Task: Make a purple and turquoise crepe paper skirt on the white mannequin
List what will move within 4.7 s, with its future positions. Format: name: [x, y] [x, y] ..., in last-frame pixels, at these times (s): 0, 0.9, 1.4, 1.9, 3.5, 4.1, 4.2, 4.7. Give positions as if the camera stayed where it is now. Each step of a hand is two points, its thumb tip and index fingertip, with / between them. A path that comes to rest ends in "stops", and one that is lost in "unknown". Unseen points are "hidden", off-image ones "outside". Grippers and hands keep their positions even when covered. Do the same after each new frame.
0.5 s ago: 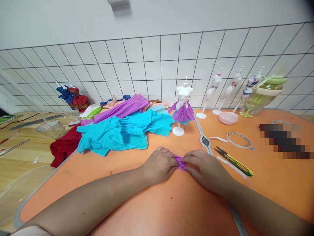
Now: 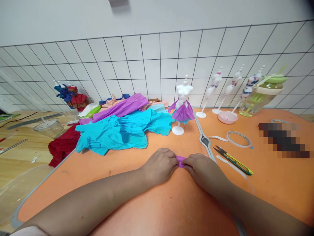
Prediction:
small pleated purple crepe paper piece: [180, 161] [182, 167] [182, 168] [180, 154] [181, 171] [179, 179] [181, 182] [189, 180]
yellow and green thread snips: [235, 162] [235, 162] [235, 162] [235, 162] [235, 162] [221, 161] [218, 160] [183, 165]
long white tape strip: [235, 168] [235, 168] [235, 168] [235, 168] [240, 191] [241, 201] [242, 203] [202, 206]
left hand: [178, 165]/[177, 166] [179, 168]/[179, 169] [180, 169]/[180, 166] [184, 166]/[178, 166] [181, 171]/[179, 172] [188, 187]/[188, 185] [189, 192]/[191, 190] [192, 185]/[191, 184]
right hand: [186, 164]/[185, 169] [187, 165]/[188, 172] [188, 164]/[189, 170] [193, 154]/[192, 155] [225, 146]/[219, 146] unknown

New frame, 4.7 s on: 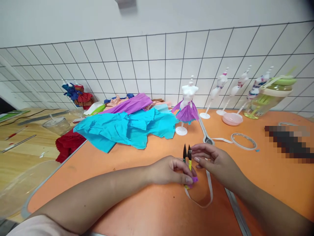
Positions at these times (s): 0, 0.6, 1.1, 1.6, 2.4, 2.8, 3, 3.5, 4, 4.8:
small pleated purple crepe paper piece: [193, 179] [179, 173] [181, 177] [183, 170] [182, 164] [182, 166] [167, 143] [173, 150] [191, 184] [178, 156]
yellow and green thread snips: [188, 164] [183, 162] [185, 165] [184, 159] [183, 157] [183, 157] [166, 139] [170, 139] [204, 169] [241, 159]
long white tape strip: [206, 206] [208, 204] [208, 204] [209, 203] [209, 204] [209, 204] [231, 171] stops
short piece of translucent tape: hidden hidden hidden hidden [197, 153] [197, 153] [198, 149] [204, 150] [199, 153] [192, 157]
left hand: [197, 184]/[195, 184] [185, 169]/[186, 169] [187, 175]/[188, 177] [192, 172]/[190, 172] [188, 163]/[186, 164] [192, 162]/[187, 165] [176, 143]/[173, 146] [180, 151]/[177, 151] [200, 194]/[202, 190] [185, 158]/[183, 159]
right hand: [194, 156]/[192, 150] [191, 158]/[189, 153] [190, 156]/[191, 159] [197, 158]/[202, 162] [203, 157]/[205, 162] [206, 158]/[209, 162] [204, 153]/[205, 158] [203, 150]/[208, 129] [223, 134]/[206, 134] [195, 159]/[198, 165]

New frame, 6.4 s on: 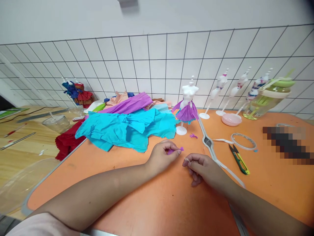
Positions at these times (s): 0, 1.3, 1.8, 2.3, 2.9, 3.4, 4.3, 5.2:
small pleated purple crepe paper piece: [175, 151] [180, 162] [183, 165] [180, 150] [183, 154] [187, 171] [176, 161] [178, 163]
short piece of translucent tape: [183, 155] [186, 163] [188, 167] [185, 155] [185, 156] hidden hidden hidden
left hand: [181, 151]/[179, 154] [187, 164]/[187, 165] [188, 168]/[190, 170] [182, 149]/[182, 152] [184, 153]/[183, 155] [185, 171]/[186, 173] [184, 162]/[184, 165] [185, 157]/[186, 160]
right hand: [186, 166]/[185, 167] [191, 166]/[196, 173] [191, 169]/[198, 176] [188, 163]/[183, 162] [186, 158]/[186, 158] [186, 173]/[187, 173] [194, 165]/[190, 167] [197, 157]/[192, 145]

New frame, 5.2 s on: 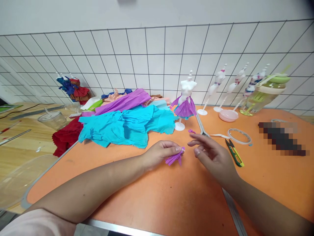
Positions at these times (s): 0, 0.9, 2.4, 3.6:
small pleated purple crepe paper piece: [176, 157] [179, 170] [183, 162] [177, 159]
left hand: [183, 150]/[183, 154] [185, 160]/[184, 158] [185, 160]/[182, 142] [178, 157]/[184, 148]
right hand: [194, 150]/[189, 139] [185, 160]/[187, 164] [185, 154]/[183, 153] [187, 159]/[182, 151]

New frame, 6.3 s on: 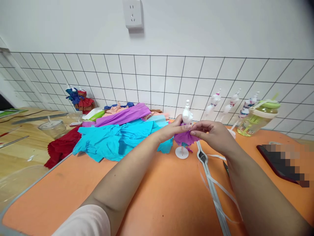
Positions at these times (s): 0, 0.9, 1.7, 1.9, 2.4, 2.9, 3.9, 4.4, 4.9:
white mannequin with purple skirt: [185, 130] [184, 130] [183, 132] [184, 131] [184, 132] [186, 132] [177, 129] [177, 128] [181, 129]
left hand: [192, 126]/[192, 122] [186, 121]/[190, 118] [182, 138]/[191, 124] [181, 138]/[191, 126] [187, 140]/[191, 126] [181, 138]/[191, 123] [179, 129]/[180, 116] [176, 126]/[182, 116] [188, 127]/[189, 118]

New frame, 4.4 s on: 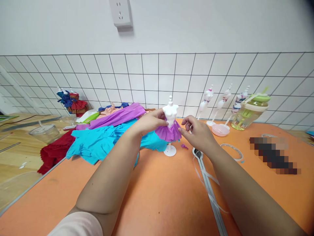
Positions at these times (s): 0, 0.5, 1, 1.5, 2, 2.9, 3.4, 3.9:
small pleated purple crepe paper piece: [175, 133] [177, 135] [178, 137] [174, 134] [167, 132] [171, 129] [173, 134] [169, 138]
white mannequin with purple skirt: [170, 126] [174, 126] [172, 128] [170, 125] [162, 124] [165, 123] [166, 127] [171, 127]
left hand: [169, 124]/[175, 114] [180, 125]/[182, 115] [179, 125]/[177, 115] [174, 122]/[172, 110] [172, 123]/[170, 111] [171, 120]/[165, 109] [172, 125]/[171, 112] [174, 129]/[171, 117]
right hand: [180, 128]/[183, 127] [178, 129]/[180, 125] [177, 128]/[180, 127] [179, 136]/[181, 145] [177, 135]/[172, 135] [181, 128]/[179, 125] [181, 125]/[183, 131] [173, 134]/[178, 134]

